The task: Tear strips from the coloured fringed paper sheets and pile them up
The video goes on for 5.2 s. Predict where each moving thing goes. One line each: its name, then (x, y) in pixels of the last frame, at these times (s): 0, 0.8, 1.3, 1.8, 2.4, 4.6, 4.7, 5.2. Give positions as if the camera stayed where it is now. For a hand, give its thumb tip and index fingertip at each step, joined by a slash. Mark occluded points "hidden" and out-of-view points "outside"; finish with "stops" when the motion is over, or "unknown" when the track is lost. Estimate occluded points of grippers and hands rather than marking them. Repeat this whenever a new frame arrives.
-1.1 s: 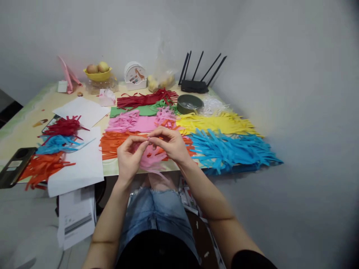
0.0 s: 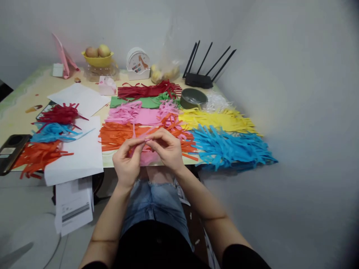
pink fringed paper tassel: (148, 153) (143, 159) (137, 157) (51, 91) (66, 105) stops
pink fringed paper sheet: (144, 115) (144, 115) (144, 115) (144, 115) (149, 111) (75, 58) (94, 85) (162, 124)
left hand: (144, 143)/(145, 141) (144, 147)/(144, 143) (139, 145)/(135, 145) (58, 91)/(58, 88) (140, 117)/(143, 116) (76, 71)/(76, 72) (95, 83)/(96, 82) (141, 120)/(139, 116)
right hand: (147, 141)/(147, 141) (148, 144)/(147, 145) (149, 138)/(150, 142) (154, 124)/(152, 124) (157, 119)/(156, 121) (159, 97)/(152, 104) (151, 99)/(146, 102) (157, 117)/(151, 118)

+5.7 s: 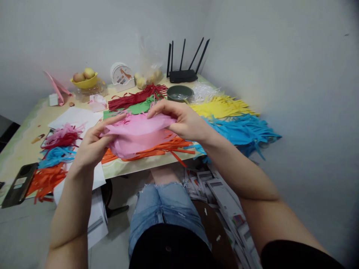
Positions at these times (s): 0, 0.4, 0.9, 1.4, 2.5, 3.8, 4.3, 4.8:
left hand: (118, 134)/(123, 127) (114, 140)/(115, 146) (128, 146)/(122, 150) (135, 149)/(130, 134) (126, 142)/(127, 141) (126, 141)/(127, 139) (132, 140)/(125, 142) (132, 141)/(132, 139)
right hand: (161, 123)/(148, 122) (169, 126)/(155, 136) (160, 137)/(159, 140) (155, 131)/(156, 132) (161, 128)/(159, 134) (156, 131)/(152, 132) (154, 134)/(151, 134) (156, 135)/(153, 134)

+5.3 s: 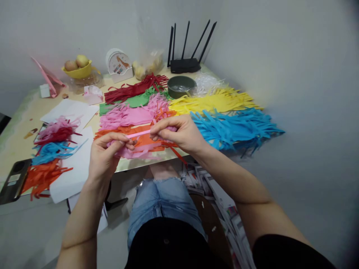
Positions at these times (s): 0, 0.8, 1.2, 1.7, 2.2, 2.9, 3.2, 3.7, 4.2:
pink fringed paper sheet: (139, 134) (142, 136) (139, 131) (132, 104) (119, 104) (123, 109) (130, 108) (122, 125) (126, 140)
left hand: (126, 142)/(126, 141) (135, 139)/(143, 138) (134, 130)/(139, 128) (130, 97)/(130, 97) (109, 91)/(106, 93) (120, 99)/(119, 100) (132, 101)/(132, 102) (124, 118)/(124, 118) (125, 130)/(120, 130)
right hand: (158, 134)/(150, 136) (149, 140)/(141, 136) (140, 134)/(141, 134) (131, 100)/(128, 99) (172, 80)/(175, 79) (160, 75)/(159, 76) (135, 97)/(135, 98) (123, 114)/(126, 116) (121, 129)/(124, 129)

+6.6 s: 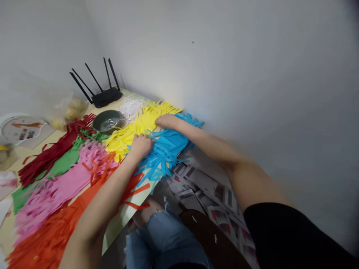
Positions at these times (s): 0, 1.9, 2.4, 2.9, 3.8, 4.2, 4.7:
yellow fringed paper sheet: (142, 126) outside (46, 247) (42, 262) outside outside (41, 264)
left hand: (153, 142)/(149, 145) outside outside outside outside outside outside
right hand: (159, 125)/(156, 126) (141, 123)/(141, 117) (38, 260)/(41, 258) outside outside outside outside

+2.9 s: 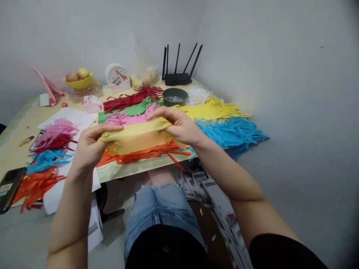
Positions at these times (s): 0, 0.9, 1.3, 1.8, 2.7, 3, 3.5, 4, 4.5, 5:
left hand: (116, 137)/(119, 131) (113, 147)/(117, 156) (134, 146)/(129, 147) (121, 143)/(117, 146) (122, 144)/(124, 145) (126, 141)/(123, 150) (132, 142)/(126, 143) (124, 143)/(125, 143) (133, 145)/(132, 144) (131, 143)/(131, 141)
right hand: (156, 129)/(147, 123) (158, 130)/(152, 133) (156, 136)/(150, 139) (157, 130)/(156, 133) (162, 136)/(159, 137) (158, 134)/(158, 139) (155, 135)/(158, 133) (159, 136)/(150, 137) (154, 137)/(155, 137) (156, 138)/(150, 137)

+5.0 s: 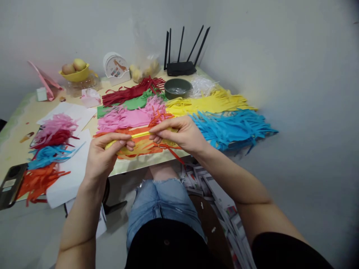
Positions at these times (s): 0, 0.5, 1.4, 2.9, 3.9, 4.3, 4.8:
yellow fringed paper sheet: (140, 135) (141, 139) (138, 125) (114, 112) (115, 115) stops
left hand: (129, 141)/(129, 138) (135, 145)/(136, 141) (132, 122)/(135, 120) (107, 98)/(103, 99) (118, 104)/(119, 105) (119, 108)/(120, 108) (120, 105)/(118, 105)
right hand: (155, 134)/(149, 134) (157, 141)/(149, 146) (135, 125)/(133, 127) unknown

